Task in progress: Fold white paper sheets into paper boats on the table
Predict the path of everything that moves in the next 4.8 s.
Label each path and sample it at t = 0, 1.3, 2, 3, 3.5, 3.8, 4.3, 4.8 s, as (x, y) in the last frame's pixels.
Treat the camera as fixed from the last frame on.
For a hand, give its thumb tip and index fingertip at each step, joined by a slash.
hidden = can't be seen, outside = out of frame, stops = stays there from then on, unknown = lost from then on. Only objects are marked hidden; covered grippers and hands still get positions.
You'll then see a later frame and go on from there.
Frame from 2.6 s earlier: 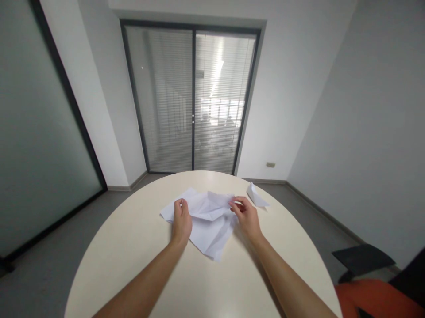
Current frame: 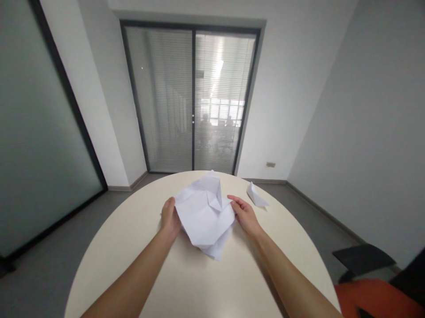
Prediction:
creased white paper sheet: (205, 210) (202, 219) (201, 227) stops
white folding paper sheet: (256, 197) (256, 197) (255, 196) (206, 208) (207, 210) (212, 207) stops
left hand: (177, 198)/(176, 199) (164, 202)/(159, 201) (208, 223)/(209, 224) (205, 205)/(206, 206) (199, 208)/(184, 193) (203, 212)/(193, 192) (193, 199)/(198, 202) (193, 206)/(199, 203)
right hand: (231, 201)/(227, 198) (231, 206)/(233, 200) (253, 207)/(250, 203) (216, 215)/(213, 213) (227, 205)/(224, 205) (239, 198)/(237, 199) (233, 205)/(226, 201) (228, 204)/(227, 201)

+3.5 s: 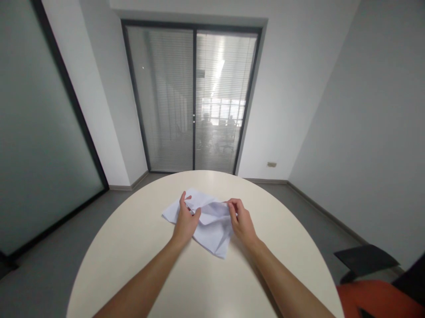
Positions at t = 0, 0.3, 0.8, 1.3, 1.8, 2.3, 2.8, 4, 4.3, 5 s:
white folding paper sheet: (209, 210) (214, 207) (213, 205) (213, 207) (209, 201) (210, 197) (207, 201) (221, 218) (218, 221) (221, 232)
left hand: (201, 208)/(186, 193) (204, 213)/(194, 192) (195, 199)/(199, 202) (195, 206)/(201, 203) (186, 203)/(187, 200) (185, 201)/(193, 196) (185, 200)/(192, 195) (204, 205)/(200, 202) (196, 198)/(194, 200) (213, 211)/(210, 212)
right hand: (229, 205)/(226, 205) (241, 198)/(239, 200) (234, 205)/(228, 201) (230, 204)/(229, 201) (233, 202)/(232, 204) (242, 197)/(243, 199) (234, 200)/(234, 202) (240, 197)/(237, 198) (240, 196)/(238, 197) (229, 208)/(229, 201)

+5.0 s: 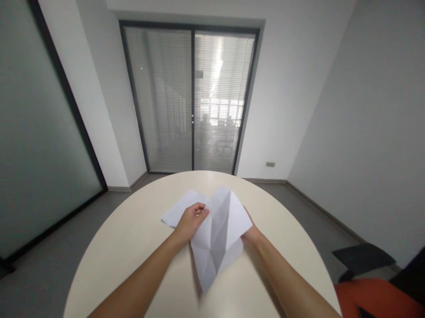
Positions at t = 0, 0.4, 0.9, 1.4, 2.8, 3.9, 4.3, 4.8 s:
white folding paper sheet: (219, 232) (215, 210) (213, 197) (205, 214) (182, 210) (151, 208) stops
stack of white paper sheets: (168, 221) (168, 221) (168, 221) (168, 221) (182, 213) (157, 205) stops
left hand: (211, 212)/(209, 212) (186, 193)/(183, 193) (178, 192)/(176, 190) (170, 196)/(170, 191) (203, 220)/(190, 220) (205, 222)/(207, 208) (209, 217)/(208, 207) (211, 214)/(211, 206)
right hand: (227, 208)/(227, 201) (251, 191)/(248, 190) (249, 193)/(248, 190) (233, 213)/(228, 212) (219, 231)/(214, 223) (224, 217)/(232, 207) (221, 217)/(222, 207) (218, 213)/(218, 205)

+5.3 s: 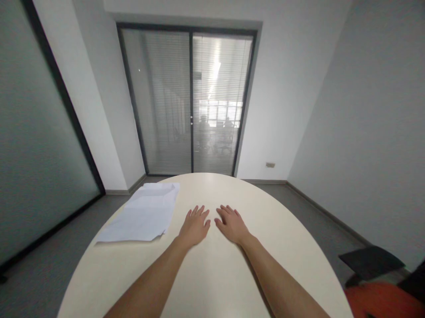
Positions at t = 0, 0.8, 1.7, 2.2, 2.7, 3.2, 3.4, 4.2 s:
white folding paper sheet: (143, 213) (143, 213) (144, 213) (163, 207) (206, 237) (208, 235) (209, 234) (201, 222)
left hand: (209, 221)/(209, 211) (184, 210)/(177, 198) (167, 208)/(166, 210) (191, 201)/(191, 203) (224, 237)/(223, 242) (212, 233)/(209, 215) (212, 232)/(210, 216) (195, 220)/(194, 209)

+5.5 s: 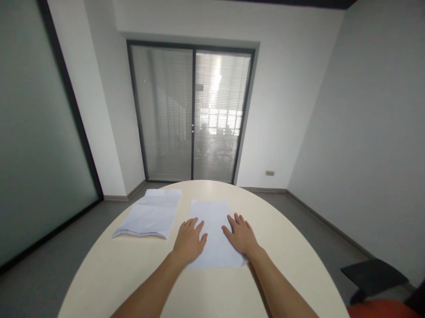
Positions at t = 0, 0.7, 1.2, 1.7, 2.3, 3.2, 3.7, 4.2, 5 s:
white folding paper sheet: (214, 232) (222, 249) (224, 259) (229, 227) (234, 194) (214, 237) (215, 241) (217, 236) (218, 223)
left hand: (205, 233)/(203, 223) (211, 248)/(210, 235) (206, 253)/(215, 237) (206, 236)/(209, 223) (199, 227)/(195, 203) (221, 258)/(219, 261) (200, 240)/(204, 236) (196, 227)/(201, 239) (195, 223)/(191, 234)
right hand: (224, 227)/(229, 216) (230, 227)/(238, 212) (243, 222)/(241, 217) unknown

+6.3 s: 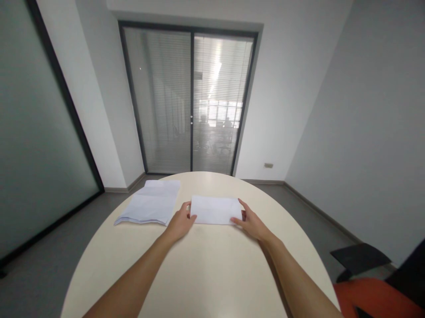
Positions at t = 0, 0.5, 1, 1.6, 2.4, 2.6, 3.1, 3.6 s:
white folding paper sheet: (216, 210) (213, 208) (210, 215) (214, 222) (213, 229) (212, 229) (214, 228) (210, 226)
left hand: (195, 215)/(193, 204) (194, 215)/(188, 200) (206, 227)/(209, 215) (210, 234)/(211, 221) (208, 229)/(209, 215) (206, 224)/(204, 213) (212, 230)/(209, 213) (206, 225)/(204, 211)
right hand: (233, 217)/(238, 199) (231, 221)/(232, 199) (219, 226)/(216, 224) (220, 223)/(224, 210) (210, 225)/(211, 213) (211, 225)/(216, 213) (218, 221)/(224, 209) (210, 223)/(213, 211)

